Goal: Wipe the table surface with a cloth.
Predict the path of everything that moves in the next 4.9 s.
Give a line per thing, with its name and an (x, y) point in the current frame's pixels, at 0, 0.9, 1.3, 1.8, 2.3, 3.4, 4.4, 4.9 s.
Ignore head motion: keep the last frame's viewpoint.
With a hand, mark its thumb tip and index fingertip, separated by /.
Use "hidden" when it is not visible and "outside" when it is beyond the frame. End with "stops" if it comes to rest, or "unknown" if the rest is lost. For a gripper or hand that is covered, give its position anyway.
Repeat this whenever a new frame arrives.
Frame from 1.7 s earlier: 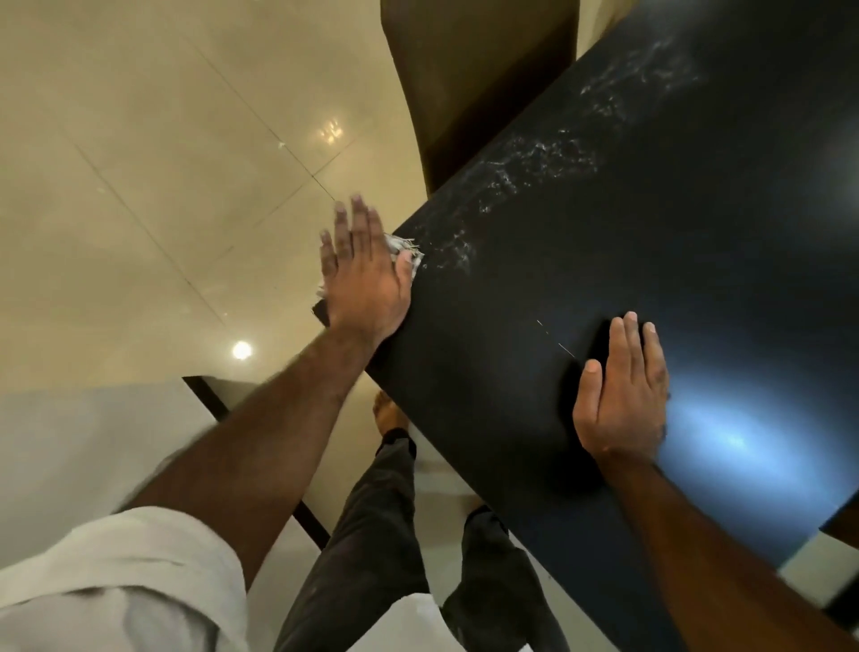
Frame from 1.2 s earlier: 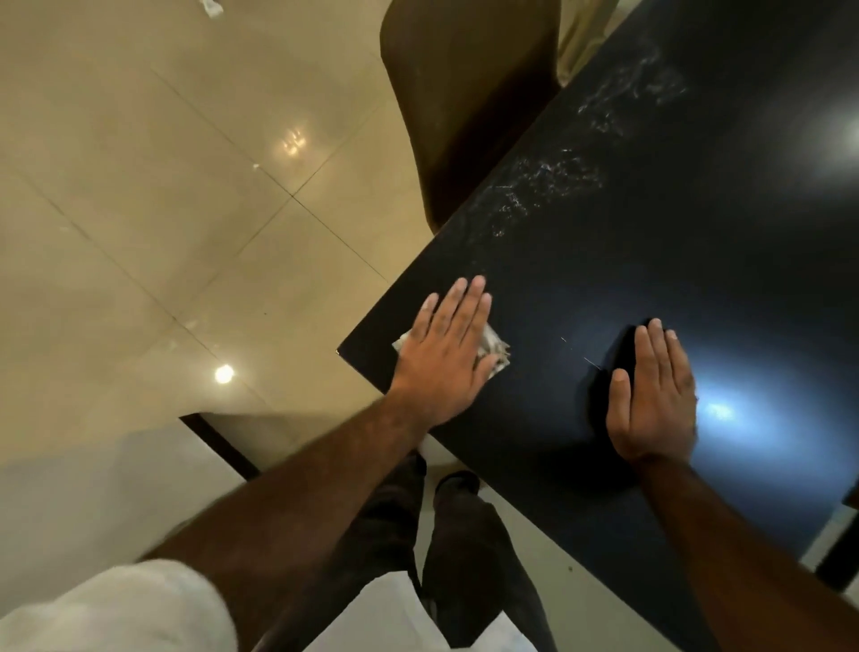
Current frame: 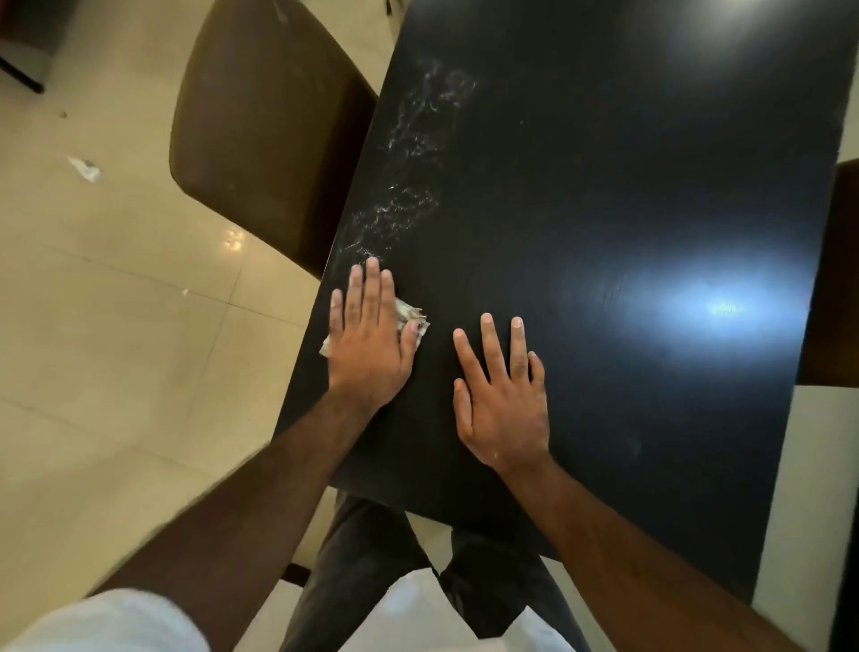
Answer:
checkered cloth: (377, 331) (336, 306) (380, 312) (382, 250) (373, 200) (450, 126) (552, 73) (431, 128)
left hand: (410, 321)/(379, 273) (309, 303)/(295, 266) (303, 307)/(304, 271) (311, 299)/(319, 247) (334, 198)/(348, 162) (356, 106)/(370, 100) (385, 75)/(390, 61) (376, 106)/(382, 86)
right hand: (461, 382)/(470, 330) (324, 295)/(346, 251) (369, 297)/(403, 258) (370, 234)/(403, 203) (354, 191)/(390, 152) (444, 107)/(481, 78) (550, 48)/(590, 32) (425, 116)/(460, 89)

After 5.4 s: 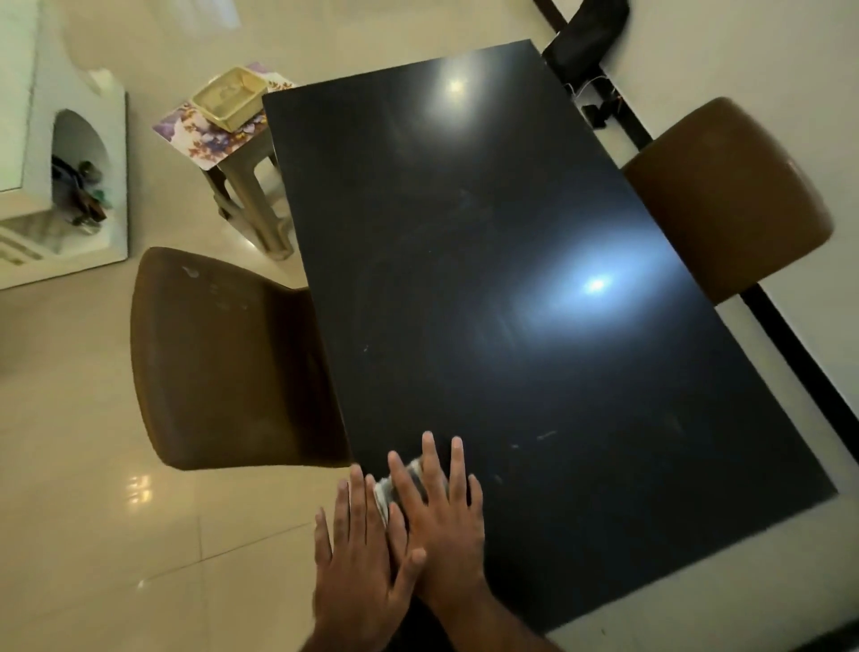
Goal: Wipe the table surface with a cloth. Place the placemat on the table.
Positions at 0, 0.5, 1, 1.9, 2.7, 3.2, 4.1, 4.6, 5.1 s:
checkered cloth: (409, 497) (488, 591) (531, 574) (792, 478) outside outside (858, 10) outside outside
left hand: (423, 541)/(378, 481) outside/(452, 572) outside/(494, 551) outside/(776, 464) outside outside (858, 42)/(810, 7) outside outside
right hand: (386, 517)/(400, 456) (467, 611)/(481, 543) (517, 575)/(530, 516) (776, 473)/(775, 430) outside outside outside/(846, 11) outside outside

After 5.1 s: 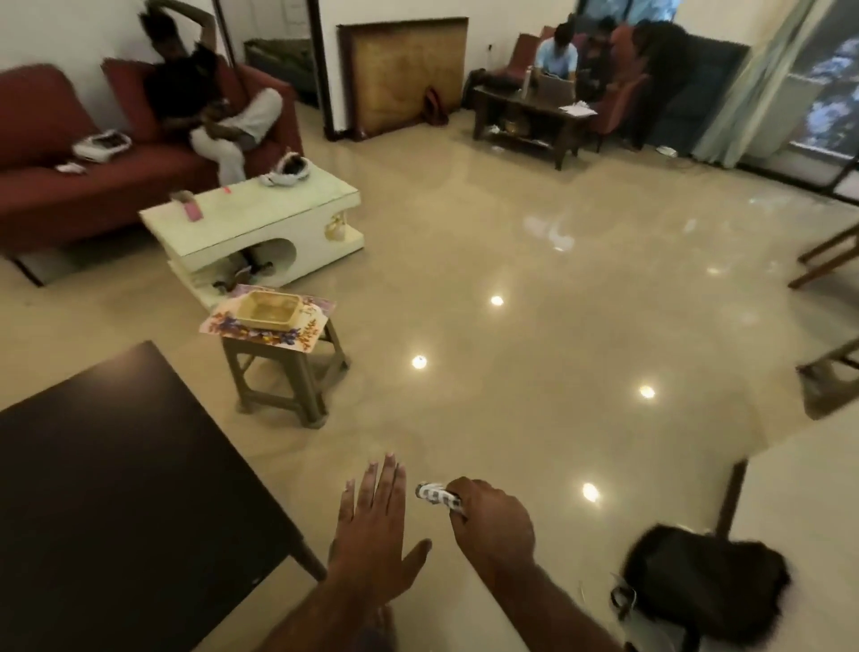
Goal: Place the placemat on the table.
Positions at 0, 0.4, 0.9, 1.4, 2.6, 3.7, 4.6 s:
checkered cloth: (442, 497) (381, 375) (346, 308) (315, 274) (271, 306) (269, 298) (254, 269)
yellow plastic basket: (268, 311) (268, 311) (268, 311) (268, 311) (268, 311) (266, 304) (250, 275)
left hand: (431, 540)/(394, 471) (379, 411)/(344, 375) (343, 328)/(305, 301) (313, 292)/(271, 281) (282, 310)/(246, 323) (271, 291)/(249, 318) (260, 280)/(241, 278)
right hand: (454, 526)/(453, 511) (398, 395)/(395, 383) (353, 307)/(352, 307) (319, 274)/(319, 273) (298, 302)/(289, 307) (310, 287)/(308, 288) (311, 304)/(320, 306)

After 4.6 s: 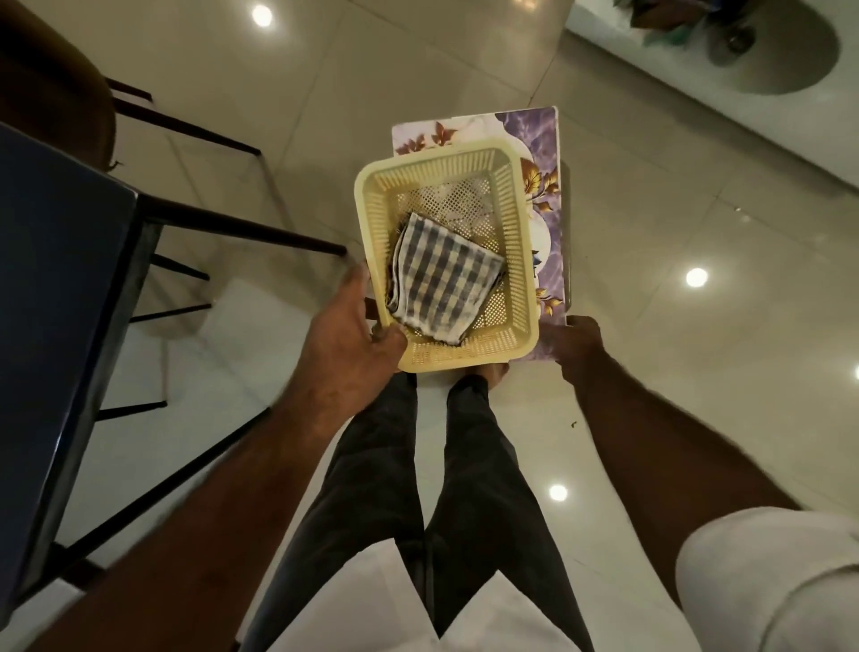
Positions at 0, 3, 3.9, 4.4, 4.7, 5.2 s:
floral placemat: (481, 235) hidden hidden hidden outside outside

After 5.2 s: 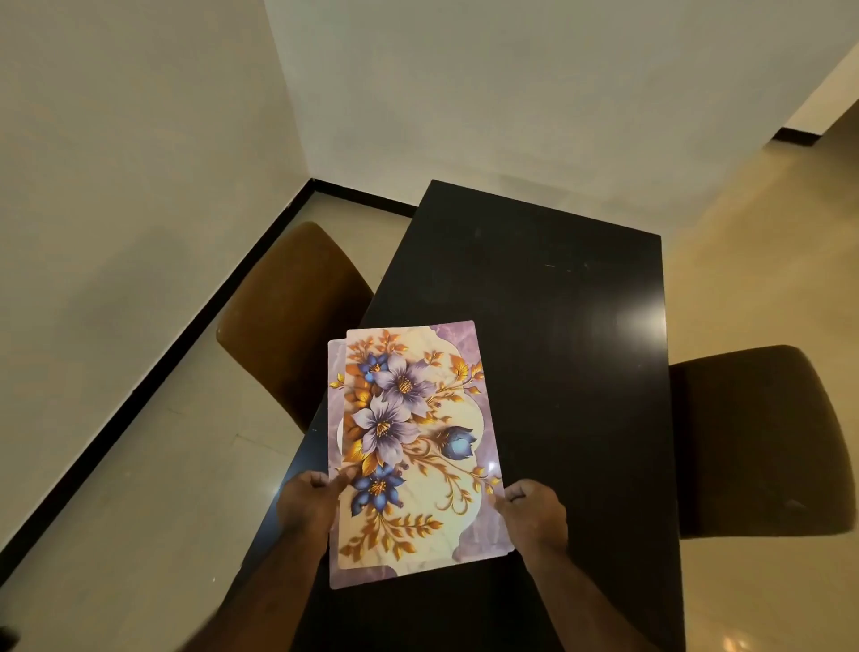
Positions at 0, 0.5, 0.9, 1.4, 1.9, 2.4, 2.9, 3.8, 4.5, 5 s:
floral placemat: (419, 441) (429, 438) (523, 438) (594, 398) (598, 407) stops
floral placemat: (400, 457) (396, 462) (397, 438) (397, 438) (397, 438) (397, 438) (397, 438) (397, 438) (403, 446) (419, 425)
left hand: (349, 471)/(335, 496) (348, 471)/(352, 490) (440, 473)/(445, 472) (526, 417)/(523, 420) (531, 418)/(525, 418) (533, 417)/(524, 415) (533, 414)/(522, 415) (343, 511)/(299, 538) (347, 504)/(320, 512) (331, 449)/(327, 441)
right hand: (491, 497)/(502, 503) (515, 502)/(518, 502) (597, 530)/(602, 534) (673, 483)/(675, 487) (670, 486)/(675, 491) (669, 486)/(674, 493) (669, 483)/(674, 493) (459, 520)/(500, 499) (465, 496)/(463, 496) (468, 502)/(471, 491)

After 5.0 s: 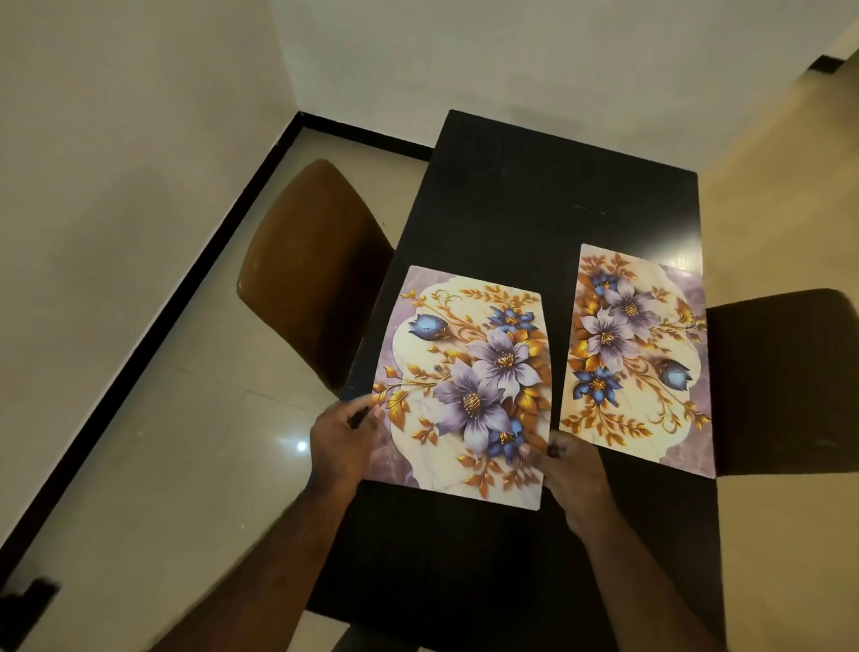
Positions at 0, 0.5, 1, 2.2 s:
floral placemat: (460, 380) (462, 278) (454, 306) (447, 306)
left hand: (377, 408)/(371, 399) (371, 317)/(367, 306) (376, 327)/(369, 322) (374, 333)/(365, 327)
right hand: (518, 455)/(521, 444) (515, 360)/(520, 346) (500, 369)/(513, 357) (496, 364)/(516, 355)

